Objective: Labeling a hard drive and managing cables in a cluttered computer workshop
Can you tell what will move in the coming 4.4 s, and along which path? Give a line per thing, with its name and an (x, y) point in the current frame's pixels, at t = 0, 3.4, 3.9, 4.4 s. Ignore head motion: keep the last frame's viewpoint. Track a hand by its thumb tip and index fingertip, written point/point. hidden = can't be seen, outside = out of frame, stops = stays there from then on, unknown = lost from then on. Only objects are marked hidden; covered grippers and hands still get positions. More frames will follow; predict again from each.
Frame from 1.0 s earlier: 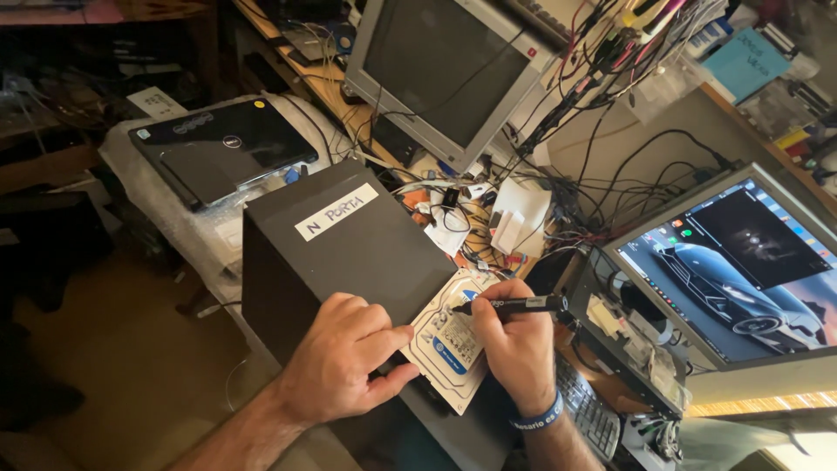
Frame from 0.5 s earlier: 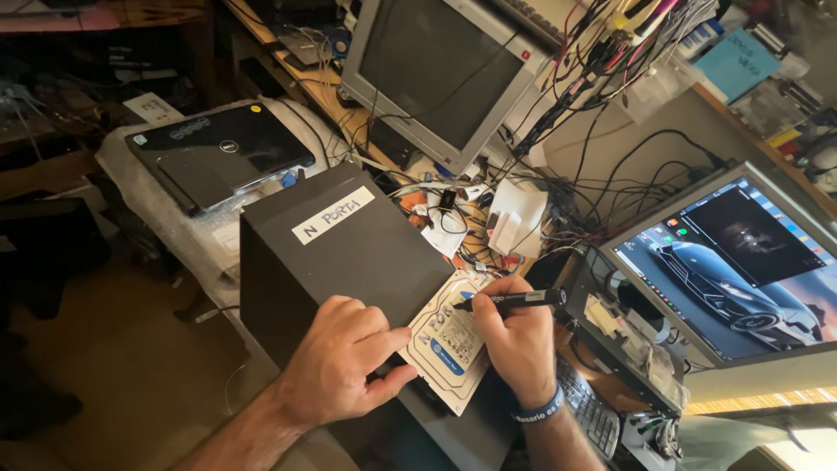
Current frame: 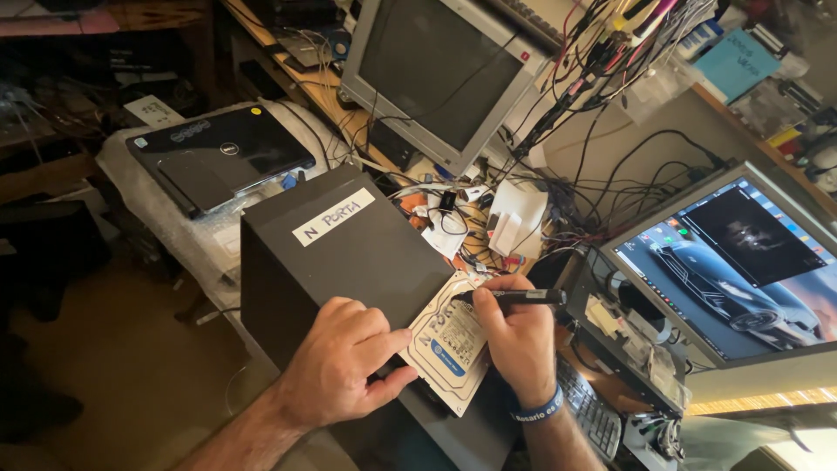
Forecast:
black marker pen: (515, 297) hidden (398, 280) hidden
3.5-inch hard drive with blue and white label: (452, 340) (228, 409) stops

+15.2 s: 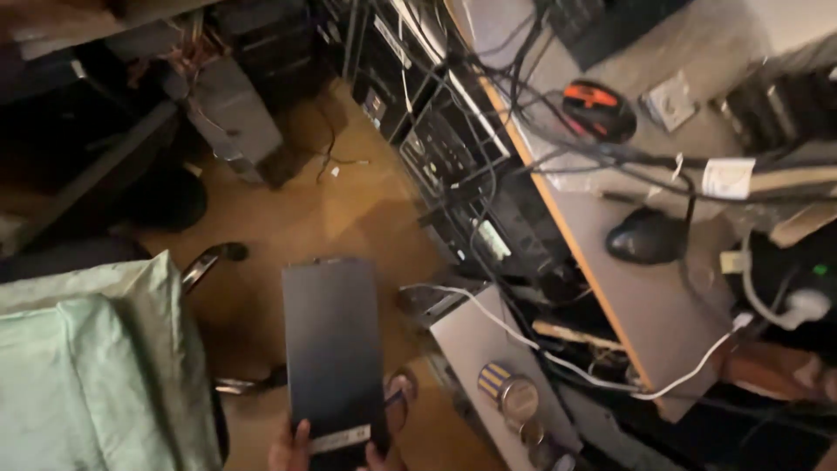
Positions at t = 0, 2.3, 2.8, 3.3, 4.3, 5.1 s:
black computer case labeled N PORTA: (333, 360) (430, 286) stops
right hand: (367, 436)/(393, 419) outside outside outside outside outside

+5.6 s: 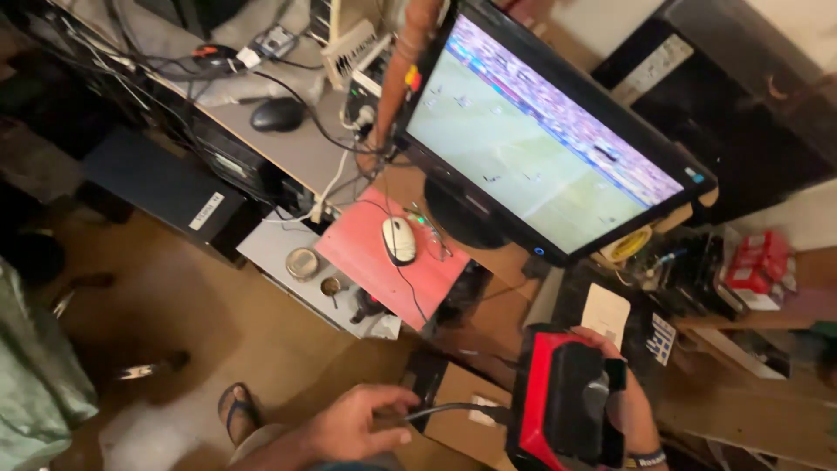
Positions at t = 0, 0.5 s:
red and black hard drive dock: (569, 399) (339, 365)
black dock cable: (438, 409) (252, 336)
left hand: (406, 432)/(413, 402) (196, 371)/(187, 331)
right hand: (595, 348)/(575, 332) (429, 337)/(407, 326)

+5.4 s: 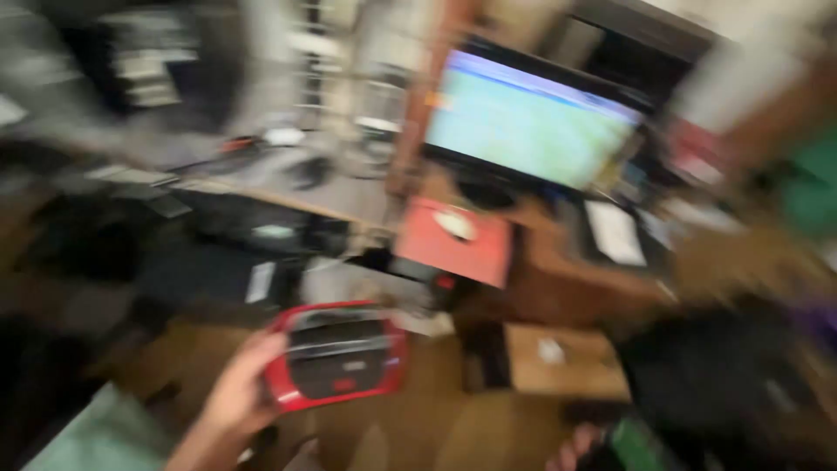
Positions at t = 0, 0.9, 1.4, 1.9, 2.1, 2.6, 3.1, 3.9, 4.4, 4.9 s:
3.5-inch hard drive with blue and white label: (630, 447) (523, 287) (457, 188) (373, 181) (381, 152) (391, 175) (333, 206) (311, 206) (294, 209) (272, 216)
red and black hard drive dock: (336, 355) (253, 261) (257, 258) (239, 258) (243, 258) (243, 259) (255, 259) stops
left hand: (259, 347)/(278, 332) (170, 276)/(201, 226) (203, 258)/(217, 233) (189, 253)/(203, 228) (198, 253)/(209, 237) (199, 244)/(219, 229) (208, 239)/(232, 229) (206, 238)/(230, 231) (215, 245)/(232, 232) (226, 248)/(233, 236)

